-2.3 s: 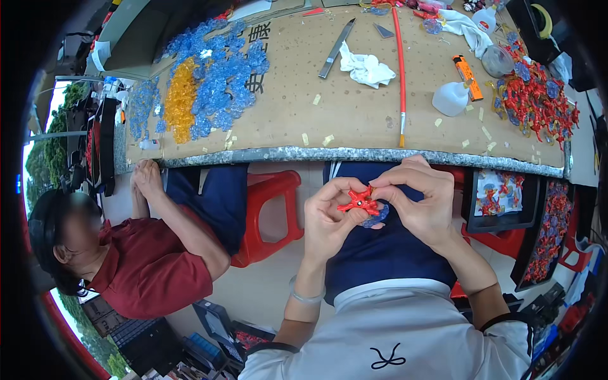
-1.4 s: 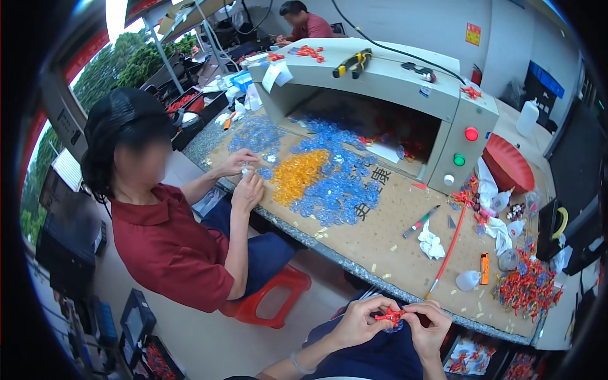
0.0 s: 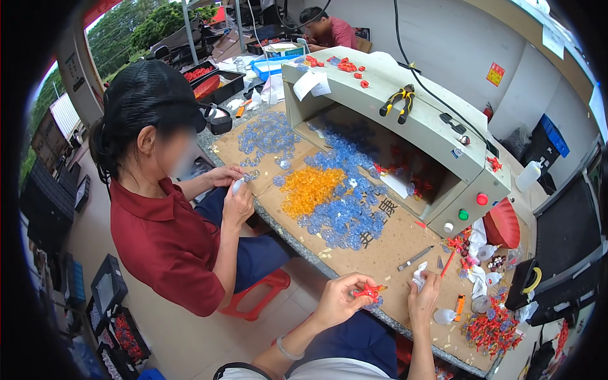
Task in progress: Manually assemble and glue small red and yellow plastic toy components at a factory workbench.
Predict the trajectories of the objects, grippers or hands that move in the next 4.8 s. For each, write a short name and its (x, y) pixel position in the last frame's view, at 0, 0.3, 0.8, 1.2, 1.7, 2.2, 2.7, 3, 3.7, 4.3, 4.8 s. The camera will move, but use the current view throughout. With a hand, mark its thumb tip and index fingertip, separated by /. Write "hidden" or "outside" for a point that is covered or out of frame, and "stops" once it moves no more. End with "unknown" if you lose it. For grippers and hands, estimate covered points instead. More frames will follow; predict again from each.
red plastic toy with yellow and blue parts: (371, 293) (379, 294) (384, 293) (396, 295) (401, 298) (398, 297) (402, 301) (404, 302) (413, 306) (413, 301) (407, 300)
crumpled white tissue: (419, 276) (420, 273) (431, 280) (428, 296) (426, 307) (412, 303) (418, 311) (419, 316) (422, 314) (426, 309) (421, 308)
left hand: (373, 299)/(375, 285) (379, 300)/(381, 287) (386, 300)/(389, 286) (398, 301)/(400, 287) (403, 301)/(404, 289) (398, 302)/(402, 290) (402, 304)/(408, 293) (404, 304)/(410, 294) (412, 308)/(418, 298) (414, 304)/(417, 293) (407, 304)/(411, 292)
right hand: (413, 283)/(425, 275) (416, 283)/(425, 275) (433, 288)/(438, 280) (434, 294)/(431, 286) (433, 305)/(427, 297) (412, 309)/(417, 302) (412, 305)/(424, 300) (410, 308)/(428, 307) (416, 309)/(433, 311) (420, 306)/(430, 303) (413, 304)/(425, 305)

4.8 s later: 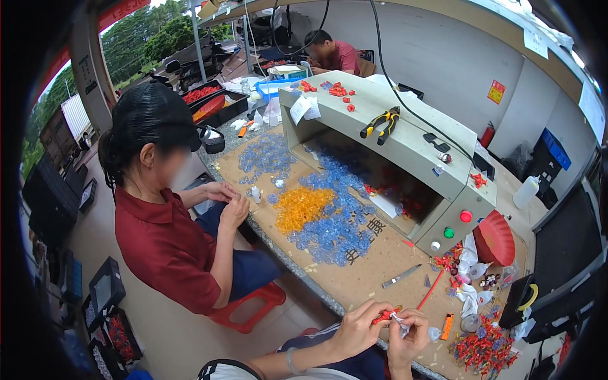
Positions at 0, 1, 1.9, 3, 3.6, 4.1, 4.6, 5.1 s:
red plastic toy with yellow and blue parts: (386, 315) (363, 304) (375, 309) (369, 310) (369, 309) (369, 311) (369, 311) (376, 310)
crumpled white tissue: (401, 324) (411, 298) (397, 292) stops
left hand: (386, 319)/(389, 307) (368, 306)/(368, 296) (376, 313)/(380, 302) (372, 313)/(373, 301) (371, 311)/(374, 300) (370, 313)/(372, 302) (371, 313)/(373, 302) (377, 315)/(380, 302)
right hand: (393, 320)/(404, 321) (407, 299)/(413, 293) (388, 308)/(392, 303) (379, 308)/(382, 302) (380, 307)/(384, 302) (378, 310)/(383, 304) (379, 309)/(383, 304) (384, 310)/(389, 303)

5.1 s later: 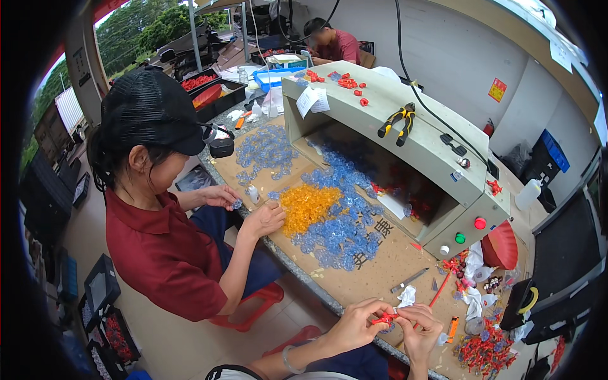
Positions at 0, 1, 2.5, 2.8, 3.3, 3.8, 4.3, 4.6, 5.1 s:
red plastic toy with yellow and blue parts: (387, 318) (382, 324) (394, 320) (398, 318) (397, 325) (404, 322) (405, 323) (406, 323) (413, 328)
left hand: (388, 323)/(392, 311) (382, 328)/(387, 316) (391, 324)/(389, 309) (396, 320)/(395, 310) (396, 325)/(399, 319) (402, 322)/(405, 316) (403, 322)/(403, 316) (405, 324)/(405, 318) (409, 328)/(412, 323)
right hand: (395, 318)/(401, 311) (390, 322)/(395, 317) (399, 327)/(406, 322) (404, 328)/(411, 323) (408, 333)/(412, 329) (414, 328)/(419, 324) (412, 326)/(416, 324) (415, 327)/(418, 326) (422, 331)/(425, 329)

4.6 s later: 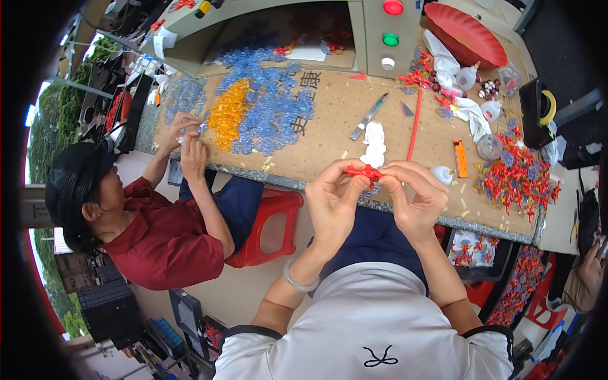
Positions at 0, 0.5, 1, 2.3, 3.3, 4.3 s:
red plastic toy with yellow and blue parts: (368, 174) (377, 178) (370, 180) (366, 174) (362, 177) (349, 175)
left hand: (368, 175)/(366, 168) (373, 179)/(375, 171) (368, 184)/(369, 173) (363, 177)/(364, 165) (361, 181)/(360, 168) (348, 179)/(345, 168)
right hand: (385, 175)/(386, 173) (389, 179)/(394, 174) (385, 183)/(389, 178) (376, 176)/(382, 170) (368, 181)/(379, 173) (358, 179)/(368, 171)

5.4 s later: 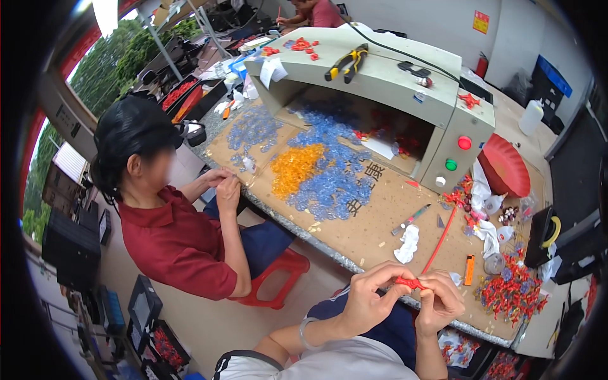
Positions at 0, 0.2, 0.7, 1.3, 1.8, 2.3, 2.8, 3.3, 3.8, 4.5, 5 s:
red plastic toy with yellow and blue parts: (410, 283) (414, 282) (412, 278) (406, 272) (399, 260) (399, 277) (400, 283) (405, 275) (418, 277) (387, 263) (396, 266)
left hand: (407, 285)/(411, 275) (410, 286)/(414, 275) (407, 281)/(410, 271) (402, 272)/(405, 260) (396, 265)/(397, 251) (398, 277)/(399, 266) (399, 284)/(400, 273) (402, 277)/(405, 265) (414, 279)/(416, 268) (387, 258)/(385, 251) (397, 260)/(391, 257)
right hand: (420, 284)/(423, 281) (423, 284)/(426, 280) (418, 278)/(423, 275) (413, 272)/(416, 269) (407, 262)/(408, 259) (408, 277)/(410, 275) (411, 283)/(412, 281) (417, 274)/(419, 270) (425, 278)/(430, 274) (403, 276)/(413, 273) (412, 278)/(421, 276)

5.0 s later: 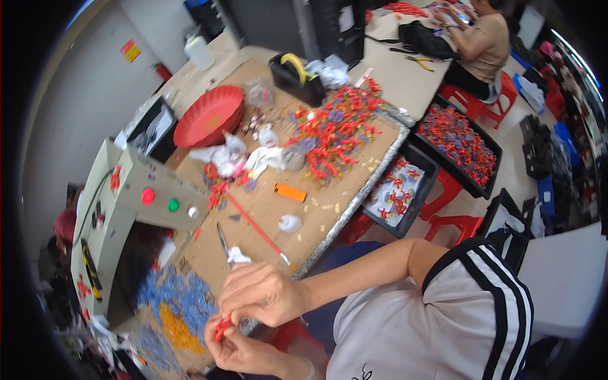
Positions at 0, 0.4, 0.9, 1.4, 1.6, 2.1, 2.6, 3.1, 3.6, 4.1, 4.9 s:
red plastic toy with yellow and blue parts: (222, 328) (247, 317) (257, 300) (260, 292) (260, 291) (260, 290) (255, 285) (250, 286) (248, 288) stops
left hand: (221, 320)/(223, 319) (245, 314)/(237, 310) (257, 300)/(251, 296) (259, 292)/(257, 288) (258, 291)/(257, 285) (260, 291)/(257, 285) (257, 286)/(253, 280) (254, 288)/(249, 283) (251, 290)/(245, 284) (250, 291)/(242, 285) (246, 292)/(238, 285)
right hand: (234, 318)/(231, 313) (245, 308)/(241, 305) (259, 292)/(256, 290) (263, 285)/(260, 282) (263, 283)/(261, 280) (266, 280)/(264, 279) (257, 279)/(255, 276) (251, 282)/(250, 278) (248, 284)/(248, 280) (247, 282)/(248, 278) (243, 285)/(243, 280)

